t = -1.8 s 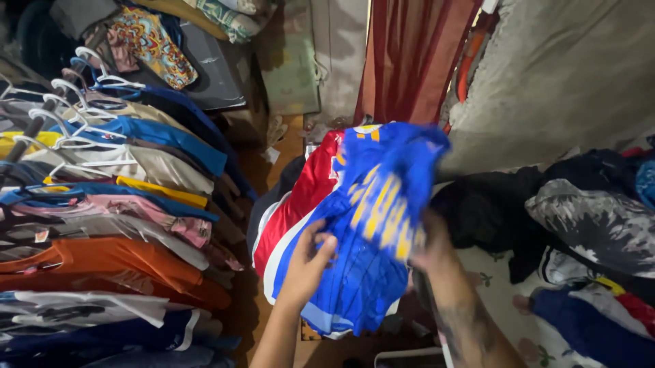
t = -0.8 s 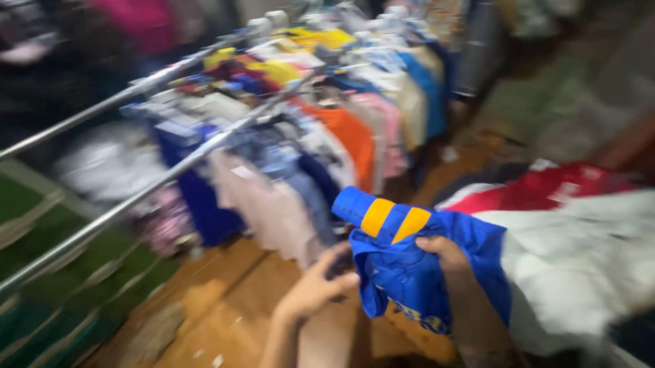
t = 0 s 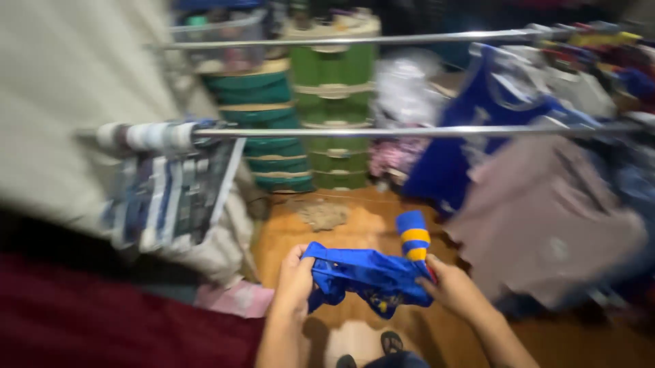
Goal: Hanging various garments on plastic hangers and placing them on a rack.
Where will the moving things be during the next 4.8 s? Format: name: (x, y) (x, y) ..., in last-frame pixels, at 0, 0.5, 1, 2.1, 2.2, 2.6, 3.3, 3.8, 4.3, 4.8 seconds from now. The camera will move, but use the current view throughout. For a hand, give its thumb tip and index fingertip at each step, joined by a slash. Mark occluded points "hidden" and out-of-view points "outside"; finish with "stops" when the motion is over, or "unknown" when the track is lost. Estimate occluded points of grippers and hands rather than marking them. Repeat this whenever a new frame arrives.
blue jersey with yellow lettering: (368, 274) (256, 274) (214, 285) (229, 289) (234, 288) (292, 274) (433, 238) (513, 245) (547, 237) (519, 228)
black plastic hanger: hidden hidden (198, 186) (284, 239) (295, 245) (324, 245) (455, 208) (499, 216) (483, 197) (486, 187)
left hand: (317, 253)/(322, 252) (235, 263)/(230, 269) (195, 267)/(194, 266) (230, 240)/(241, 241) (218, 241)/(230, 235) (254, 230)/(260, 223) (374, 220)/(352, 189) (409, 194)/(407, 193) (441, 206)/(436, 199) (433, 193)/(431, 187)
right hand: (419, 280)/(423, 258) (312, 225)/(308, 224) (189, 162)/(198, 156) (313, 219)/(309, 235) (329, 222)/(326, 238) (330, 229)/(338, 234) (474, 185)/(472, 211) (507, 197)/(508, 217) (597, 243)/(593, 226) (624, 249)/(636, 215)

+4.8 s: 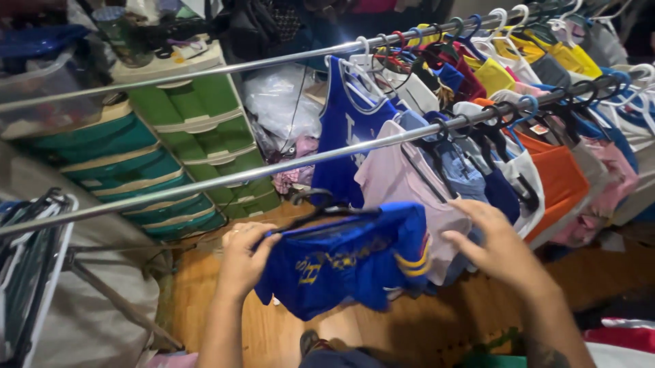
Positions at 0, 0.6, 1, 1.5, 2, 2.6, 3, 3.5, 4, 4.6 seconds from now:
blue jersey with yellow lettering: (343, 261) (350, 228) (340, 148) (331, 135) (326, 123) stops
black plastic hanger: (325, 213) (350, 175) (346, 88) (340, 83) hidden hidden hidden hidden hidden hidden
pale gray-white T-shirt: hidden hidden hidden hidden outside outside outside outside (542, 305) (354, 274)
left hand: (275, 236)/(273, 229) (316, 203)/(311, 186) (303, 198)/(303, 188) (305, 200)/(306, 189) (407, 232)/(411, 230) outside outside (618, 347)/(624, 339) (543, 261)/(537, 264) (339, 259)/(336, 247)
right hand: (443, 242)/(445, 208) (389, 206)/(391, 201) (370, 117)/(374, 112) (364, 123)/(371, 116) (473, 265)/(475, 258) outside outside outside (570, 313)/(564, 305) (371, 240)/(376, 252)

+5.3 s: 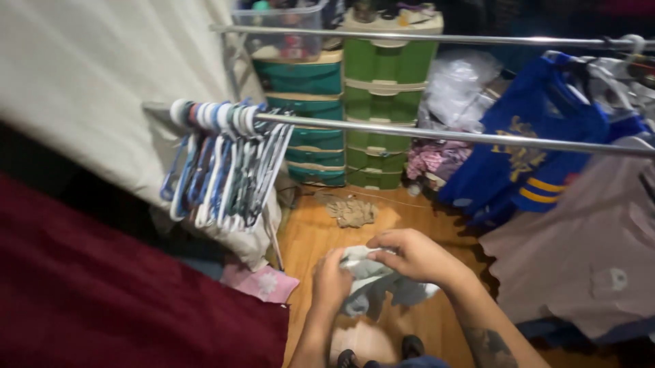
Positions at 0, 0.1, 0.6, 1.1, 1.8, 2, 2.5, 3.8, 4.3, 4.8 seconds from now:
pale gray-white T-shirt: (374, 281) (361, 282) (305, 277) (268, 286) (319, 272) (331, 273) (361, 275) (580, 272) (602, 267) (639, 276)
black plastic hanger: hidden hidden (265, 164) (272, 152) (374, 192) (350, 214) (388, 237) (601, 211) outside outside
left hand: (350, 267)/(349, 250) (325, 268)/(326, 262) (268, 263)/(273, 256) (256, 254)/(252, 248) (309, 230)/(304, 228) (311, 236)/(311, 224) (299, 223)/(298, 224) (479, 212)/(477, 205) (536, 196)/(530, 194) (564, 211)/(561, 208)
right hand: (373, 260)/(369, 252) (370, 245)/(367, 237) (350, 215)/(336, 197) (281, 149)/(280, 149) (388, 195)/(376, 220) (375, 209)/(365, 229) (421, 229)/(427, 245) outside outside outside

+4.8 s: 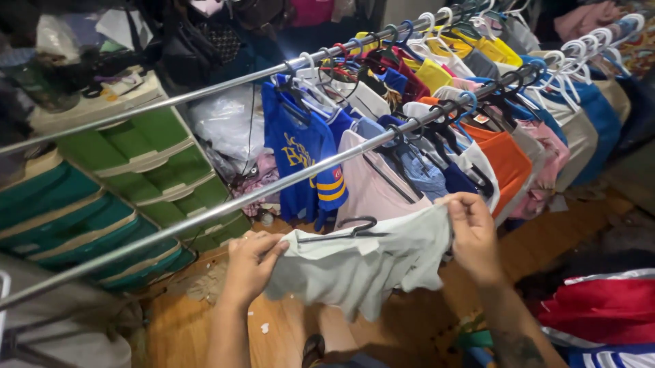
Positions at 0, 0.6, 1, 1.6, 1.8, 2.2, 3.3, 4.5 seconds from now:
pale gray-white T-shirt: (358, 264) (355, 241) (343, 225) (350, 203) stops
black plastic hanger: (353, 232) (361, 181) (362, 163) (363, 165) hidden hidden hidden hidden
red Nike jersey: (604, 310) (604, 310) (604, 310) (604, 310) (604, 310) (604, 310) (604, 310) (494, 320)
left hand: (286, 246)/(287, 241) (322, 219)/(305, 181) (331, 242)/(331, 228) (426, 285)/(435, 262) (538, 360)/(549, 324) outside outside (506, 296)/(515, 294)
right hand: (454, 203)/(447, 199) (427, 242)/(427, 238) (405, 222)/(410, 219) (479, 319)/(486, 315) outside outside outside (516, 363)/outside

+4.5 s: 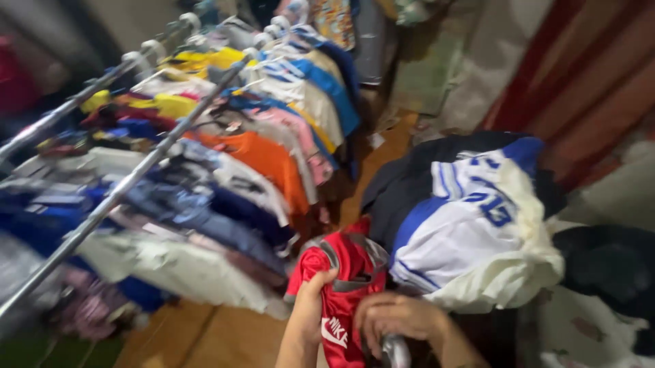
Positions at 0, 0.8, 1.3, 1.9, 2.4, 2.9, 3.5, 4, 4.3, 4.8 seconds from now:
red Nike jersey: (343, 291) outside outside outside outside outside outside outside outside outside
left hand: (332, 272)/(343, 261) outside outside outside outside outside outside outside outside outside
right hand: (366, 319)/(360, 334) outside outside outside outside outside outside outside outside outside/(172, 357)

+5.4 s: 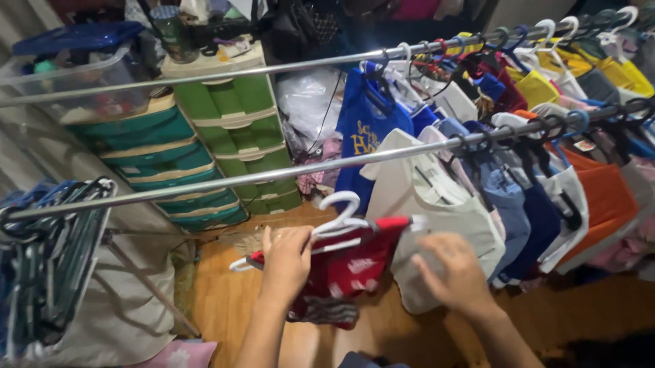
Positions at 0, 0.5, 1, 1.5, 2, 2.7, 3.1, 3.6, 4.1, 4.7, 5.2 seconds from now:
red Nike jersey: (338, 268) (368, 268) (366, 211) (344, 138) (346, 143) stops
white plastic hanger: (336, 229) (375, 233) (375, 143) (353, 82) (359, 83) stops
left hand: (312, 236)/(310, 231) (353, 231)/(354, 228) (329, 207)/(331, 197) (299, 233)/(299, 219) (341, 223)/(346, 210) outside outside outside (582, 222)/(624, 230) outside/(572, 360) (463, 354)/(473, 332)
right hand: (409, 265)/(416, 252) (415, 276)/(414, 267) (409, 190)/(409, 184) (376, 116)/(378, 116) (403, 199)/(413, 194) outside outside outside outside (578, 311)/(563, 305) (550, 362)/(534, 341)

